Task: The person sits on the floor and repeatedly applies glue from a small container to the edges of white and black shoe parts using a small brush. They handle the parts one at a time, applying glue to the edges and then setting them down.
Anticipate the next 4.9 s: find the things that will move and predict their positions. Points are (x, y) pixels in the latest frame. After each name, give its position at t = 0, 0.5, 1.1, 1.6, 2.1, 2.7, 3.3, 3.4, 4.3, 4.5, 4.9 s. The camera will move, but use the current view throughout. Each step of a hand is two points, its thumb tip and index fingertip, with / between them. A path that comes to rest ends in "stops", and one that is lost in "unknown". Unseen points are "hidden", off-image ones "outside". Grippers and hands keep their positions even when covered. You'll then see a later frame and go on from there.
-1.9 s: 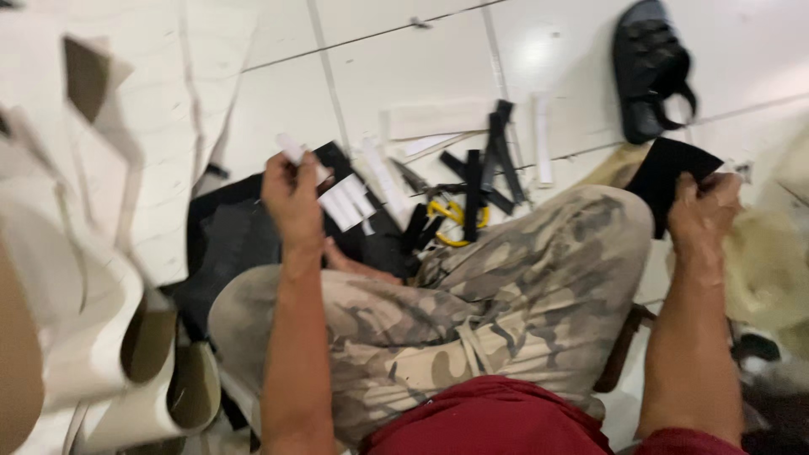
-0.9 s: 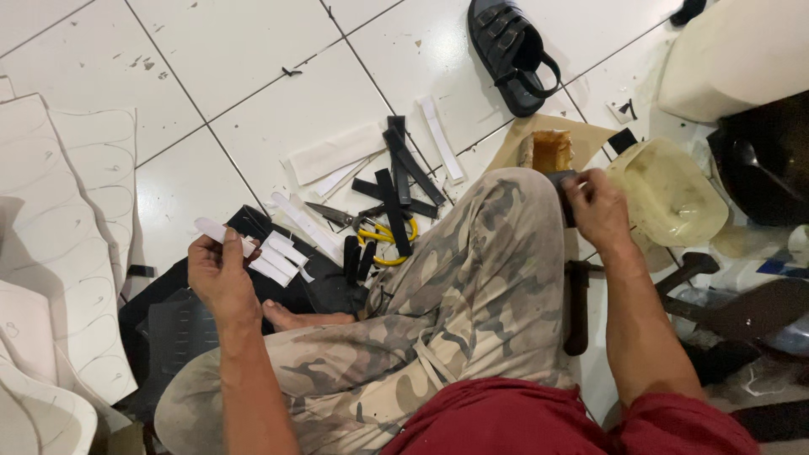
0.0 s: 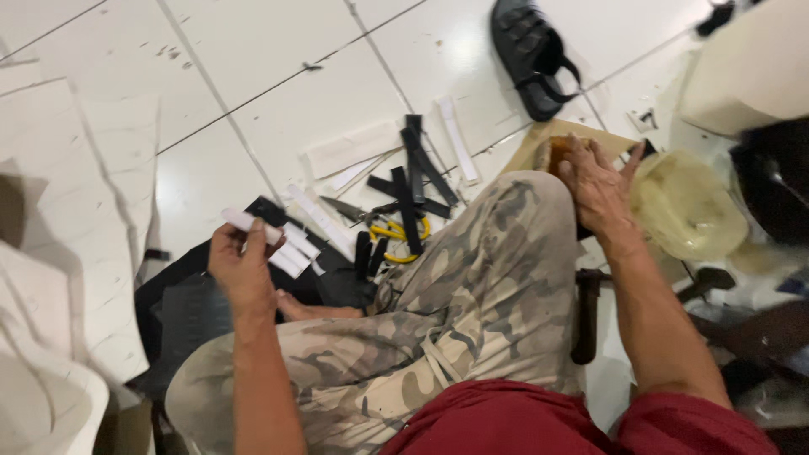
short white strip: (252, 226) (249, 223) (249, 223) (259, 219) (269, 218) (275, 220) (277, 220) (279, 220) (237, 218) (238, 211) (238, 211)
left hand: (258, 225)/(245, 224) (246, 225)/(244, 223) (239, 226)/(239, 225) (250, 226)/(242, 218) (257, 223)/(251, 220) (264, 225)/(256, 222) (269, 224)/(261, 222) (271, 223)/(262, 221) (227, 225)/(213, 222) (248, 252)/(226, 242) (252, 255)/(244, 249)
right hand: (559, 160)/(568, 137) (567, 157)/(565, 142) (583, 173)/(579, 159) (522, 142)/(525, 126) (310, 275)/(309, 271) (322, 276)/(317, 277) (314, 265)/(308, 267) (314, 271)/(310, 272) (595, 157)/(594, 127) (578, 159)/(581, 130) (558, 161)/(562, 128)

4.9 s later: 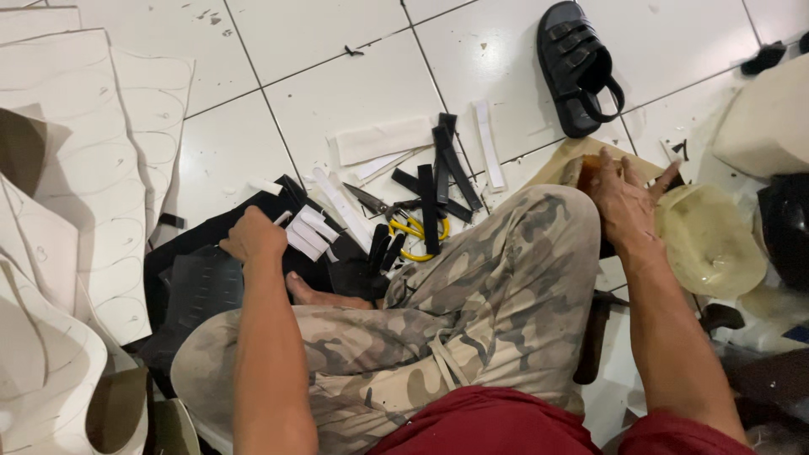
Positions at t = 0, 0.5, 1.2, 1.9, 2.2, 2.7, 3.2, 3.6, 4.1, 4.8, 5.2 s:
short white strip: (281, 220) (263, 219) (319, 206) (333, 213) (331, 212) (251, 197) (253, 209) stops
left hand: (272, 232)/(264, 224) (263, 222)/(258, 216) (305, 215)/(296, 200) (313, 220)/(300, 196) (314, 218)/(302, 197) (247, 199)/(221, 194) (237, 202)/(195, 197) (294, 234)/(286, 221) (305, 239)/(281, 228) (297, 219)/(302, 225) (301, 217)/(307, 230)
right hand: (593, 180)/(601, 148) (627, 186)/(631, 162) (532, 188)/(529, 163) (368, 245)/(363, 248) (358, 242)/(350, 246) (398, 244)/(385, 242) (605, 171)/(607, 143) (650, 195)/(638, 188) (637, 192)/(643, 161) (583, 166)/(582, 168) (581, 178)/(597, 156)

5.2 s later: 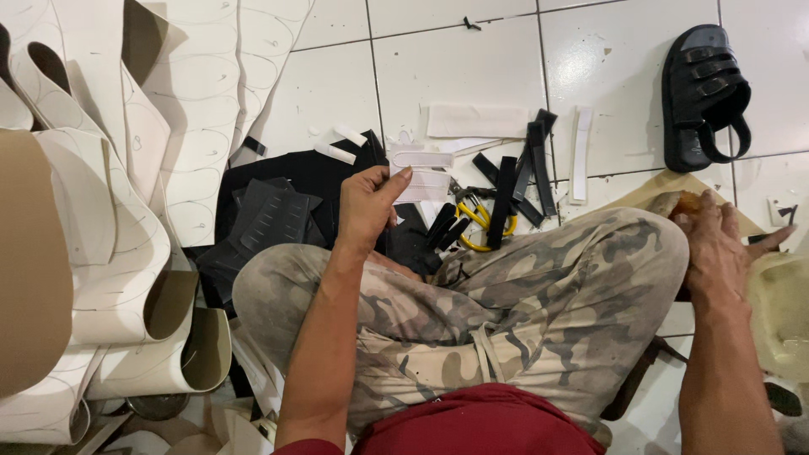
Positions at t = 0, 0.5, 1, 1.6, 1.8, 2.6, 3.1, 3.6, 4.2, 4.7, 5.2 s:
left hand: (408, 171)/(407, 186) (421, 192)/(421, 162) (421, 180)/(404, 145) (430, 179)/(425, 168) (433, 178)/(428, 169) (435, 176)/(432, 167) (431, 177)/(429, 167) (432, 177)/(428, 163) (420, 178)/(406, 157) (423, 177)/(411, 158) (420, 174)/(413, 152)
right hand: (683, 212)/(706, 194) (725, 230)/(730, 214) unknown

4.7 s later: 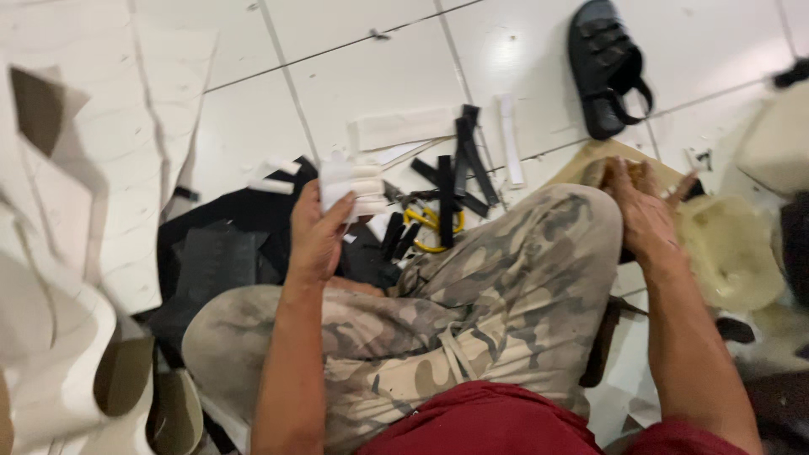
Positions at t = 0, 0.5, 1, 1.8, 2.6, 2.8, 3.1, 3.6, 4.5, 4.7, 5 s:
bunch of white strips: (351, 188) (343, 192) (340, 190) (348, 192) (344, 191) (342, 192) (337, 193) (343, 195) (312, 184) (298, 186) (239, 173)
left hand: (351, 197)/(337, 180) (344, 196)/(336, 175) (345, 195)/(337, 173) (352, 197)/(341, 176) (347, 193)/(334, 174) (348, 194)/(333, 175) (349, 193)/(334, 175) (350, 198)/(339, 177) (304, 184)/(302, 172) (286, 183)/(286, 173) (227, 167)/(220, 158)
right hand: (604, 205)/(607, 166) (647, 191)/(640, 175) (671, 162)/(663, 145) (403, 241)/(395, 247) (393, 242)/(387, 246) (386, 241)/(380, 244) (382, 264)/(380, 267) (391, 229)/(383, 233) (410, 254)/(404, 253) (464, 206)/(455, 191) (460, 188)/(458, 172)

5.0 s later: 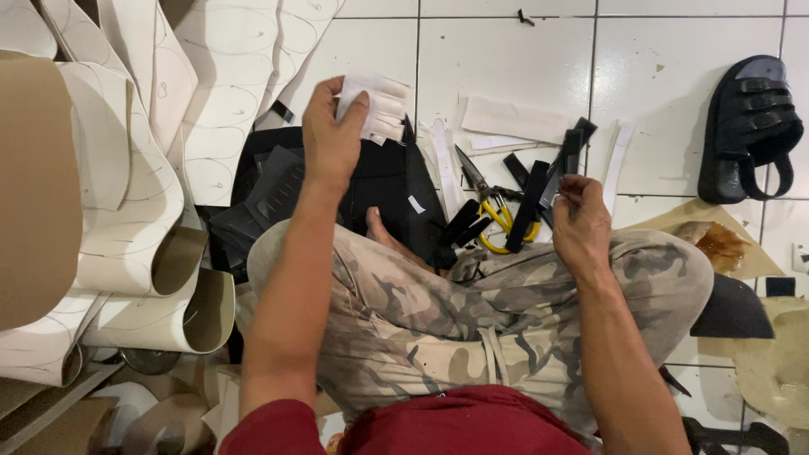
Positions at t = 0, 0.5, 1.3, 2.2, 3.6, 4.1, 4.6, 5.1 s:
bunch of white strips: (373, 107) (352, 150) (344, 147) stops
long white strip: (445, 168) (445, 168) (472, 153) (455, 173) (468, 150) stops
short black strip: hidden hidden hidden hidden (485, 172) (528, 191) (510, 188) (501, 170)
left hand: (364, 98)/(357, 87) (357, 122)/(341, 108) (455, 166)/(440, 155) (449, 158)/(436, 146) (496, 185)/(494, 174) (511, 190)/(523, 184) (503, 191)/(510, 184) (495, 170)/(498, 158)
right hand: (564, 197)/(567, 181) (567, 194)/(574, 177) (562, 191)/(568, 175) (479, 206)/(481, 192) (514, 212)/(526, 202) (782, 253)/(806, 237) (753, 259)/(782, 227) (692, 262)/(735, 226)

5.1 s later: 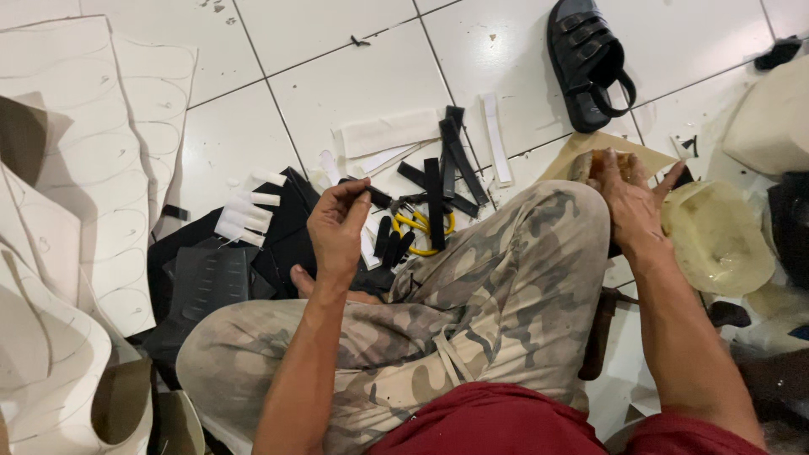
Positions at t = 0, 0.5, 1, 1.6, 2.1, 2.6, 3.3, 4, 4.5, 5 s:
short black strip: (382, 236) (382, 236) (382, 236) (382, 236) (382, 236) (382, 236) (382, 236) (382, 233) (364, 197) (356, 191)
left hand: (365, 196)/(362, 185) (360, 196)/(339, 176) (358, 193)/(338, 177) (361, 195)/(342, 177) (362, 194)/(344, 176) (360, 194)/(342, 179) (342, 220)/(330, 207) (386, 237)/(373, 223) (365, 197)/(356, 195) (359, 191)/(347, 190)
right hand: (586, 195)/(606, 149) (601, 176)/(599, 170) (640, 152)/(634, 153) (406, 242)/(400, 243) (411, 237)/(404, 238) (399, 238)/(391, 240) (576, 158)/(575, 133) (597, 177)/(617, 142) (592, 163)/(590, 155) (604, 162)/(604, 152)

